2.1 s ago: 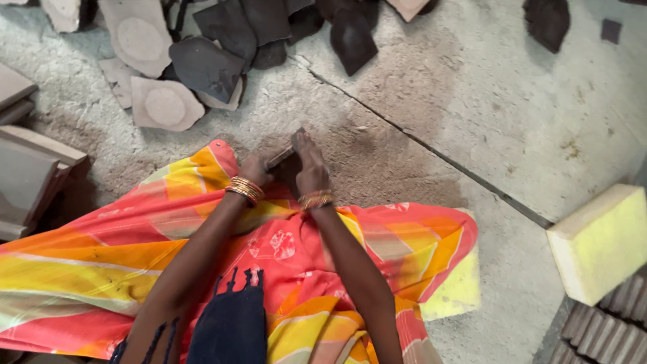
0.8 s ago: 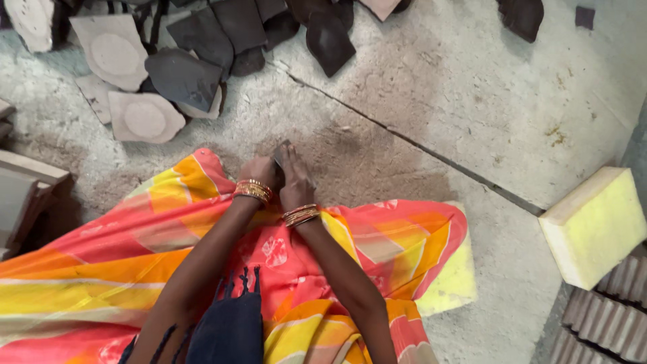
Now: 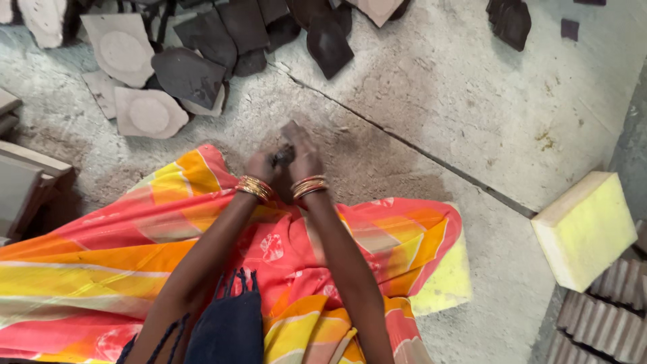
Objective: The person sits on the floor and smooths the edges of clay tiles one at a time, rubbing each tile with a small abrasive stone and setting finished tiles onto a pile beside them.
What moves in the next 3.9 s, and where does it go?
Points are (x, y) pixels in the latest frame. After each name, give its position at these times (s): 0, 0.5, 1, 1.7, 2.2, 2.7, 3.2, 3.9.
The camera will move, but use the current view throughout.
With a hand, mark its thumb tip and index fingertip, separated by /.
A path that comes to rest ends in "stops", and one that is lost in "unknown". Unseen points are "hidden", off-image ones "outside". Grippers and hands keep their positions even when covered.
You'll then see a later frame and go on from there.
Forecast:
grey rectangular abrasive stone: (293, 136) (302, 148) (299, 145) (292, 149) (277, 155) (312, 145) (308, 160) (303, 161)
dark pointed clay tile: (282, 159) (285, 156) (267, 157) (264, 158) (261, 166) (261, 132) outside hidden
left hand: (282, 159)/(283, 151) (282, 163)/(290, 147) (263, 166)/(266, 157) (252, 169)/(256, 165) (259, 176)/(267, 161) (257, 129)/(258, 131) outside (320, 66)/(309, 63)
right hand: (296, 148)/(286, 117) (304, 170)/(292, 140) (302, 164)/(307, 131) (296, 164)/(291, 135) (278, 161)/(279, 137) (307, 146)/(310, 144) (311, 158)/(308, 160) (306, 160)/(303, 164)

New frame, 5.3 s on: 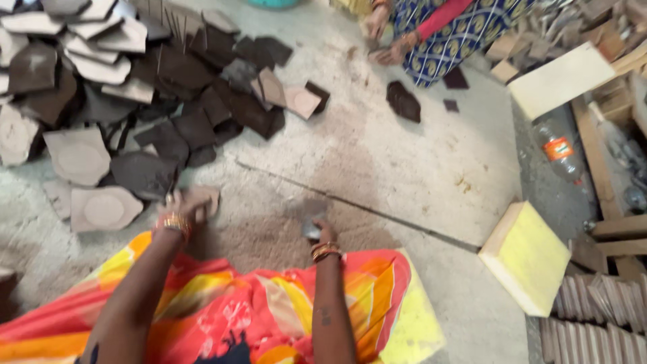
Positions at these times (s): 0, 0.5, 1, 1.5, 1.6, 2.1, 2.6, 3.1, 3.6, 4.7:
grey rectangular abrasive stone: (313, 219) (299, 219) (255, 217) (242, 203) (240, 199) (301, 228) (299, 227) (292, 211) (294, 205) (255, 226)
dark pointed clay tile: (200, 201) (249, 224) (232, 211) (234, 226) (234, 224) (234, 225) (234, 229) (233, 213) (235, 213) (234, 223)
left hand: (198, 223)/(210, 196) (254, 235)/(246, 202) (236, 234)/(210, 202) (242, 248)/(212, 211) (238, 248)/(224, 217) (258, 230)/(262, 208) (231, 201)/(220, 182) (271, 257)/(271, 227) (234, 242)/(219, 197) (228, 250)/(213, 201)
right hand: (316, 213)/(315, 213) (299, 216)/(301, 212) (266, 229)/(264, 209) (245, 210)/(231, 189) (253, 207)/(244, 188) (300, 234)/(305, 231) (298, 229)/(299, 228) (285, 207)/(287, 208) (293, 216)/(288, 188) (258, 232)/(241, 208)

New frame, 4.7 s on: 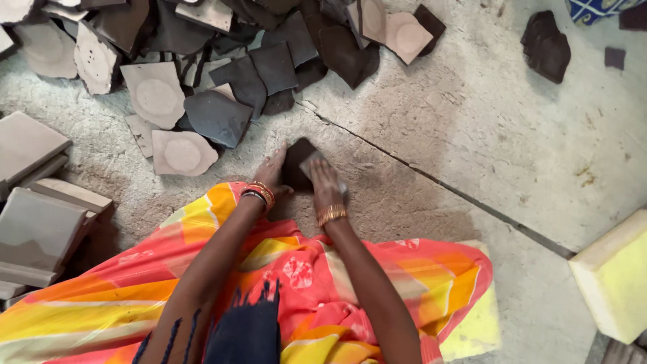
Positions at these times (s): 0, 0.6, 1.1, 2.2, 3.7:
grey rectangular abrasive stone: (321, 174) (321, 174) (327, 182) (318, 141) (312, 164)
dark pointed clay tile: (300, 166) (302, 163) (306, 160) (306, 143) (300, 164)
left hand: (292, 192)/(282, 139) (295, 188)/(286, 141) (298, 187)/(289, 143) (307, 166)/(270, 118) (292, 190)/(261, 143)
right hand: (324, 180)/(310, 152) (323, 183)/(312, 154) (332, 192)/(323, 166) (312, 141)/(297, 117) (312, 168)/(299, 143)

